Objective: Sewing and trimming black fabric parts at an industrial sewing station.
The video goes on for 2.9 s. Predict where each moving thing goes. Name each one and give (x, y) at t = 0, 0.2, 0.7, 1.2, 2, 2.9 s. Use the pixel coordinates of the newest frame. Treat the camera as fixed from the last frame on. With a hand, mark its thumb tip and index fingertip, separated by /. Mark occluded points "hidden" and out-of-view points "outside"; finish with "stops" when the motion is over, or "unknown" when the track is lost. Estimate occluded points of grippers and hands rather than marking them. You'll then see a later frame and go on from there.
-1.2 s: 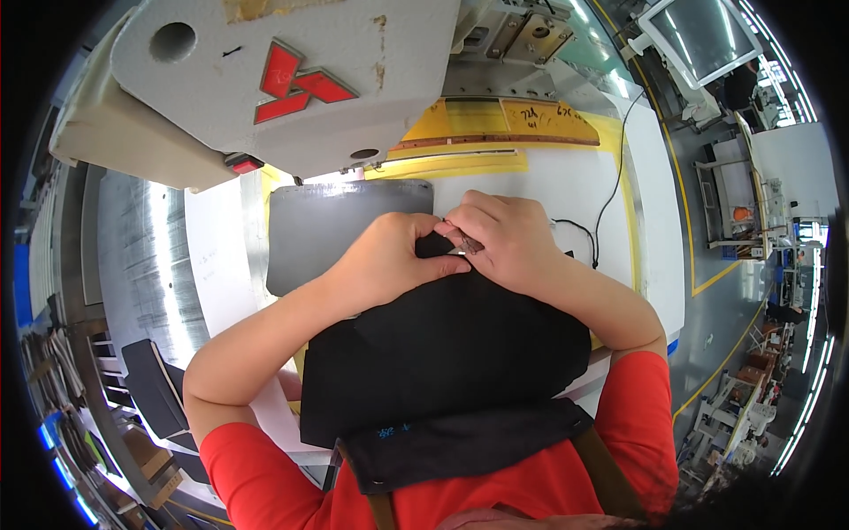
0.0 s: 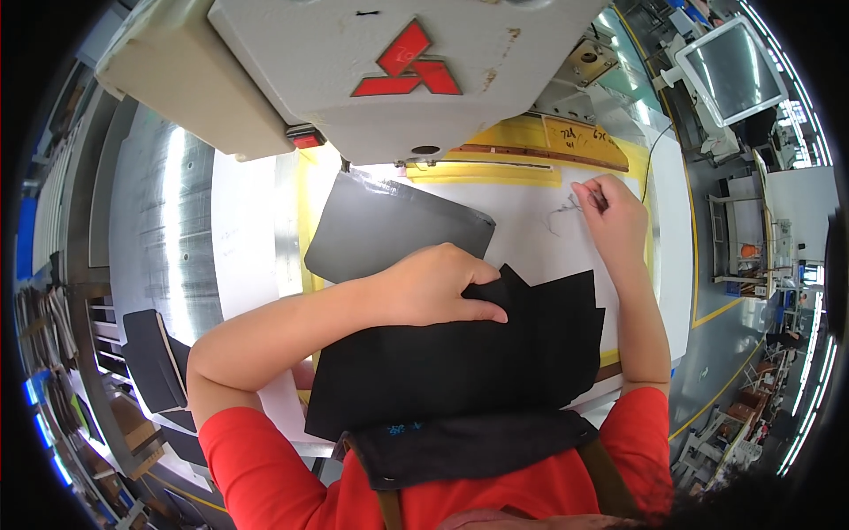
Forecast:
black fabric panel: (458, 351) (458, 352) (461, 400) (483, 338) (492, 313) (491, 317)
grey fabric piece: (391, 232) (391, 232) (396, 244) (571, 196) (601, 202) (645, 227)
thread snips on a cord: (586, 199) (618, 199) (628, 195) (628, 195) (628, 195) hidden
left hand: (496, 316)/(472, 294) (496, 316)/(474, 293) (514, 382)/(519, 371) (489, 247)/(477, 258) (459, 198)/(475, 202) (453, 204)/(467, 203)
right hand: (578, 188)/(591, 190) (608, 201)/(619, 190) (478, 238)/(482, 205) (613, 235)/(603, 233) (630, 239)/(620, 232) (669, 240)/(667, 221)

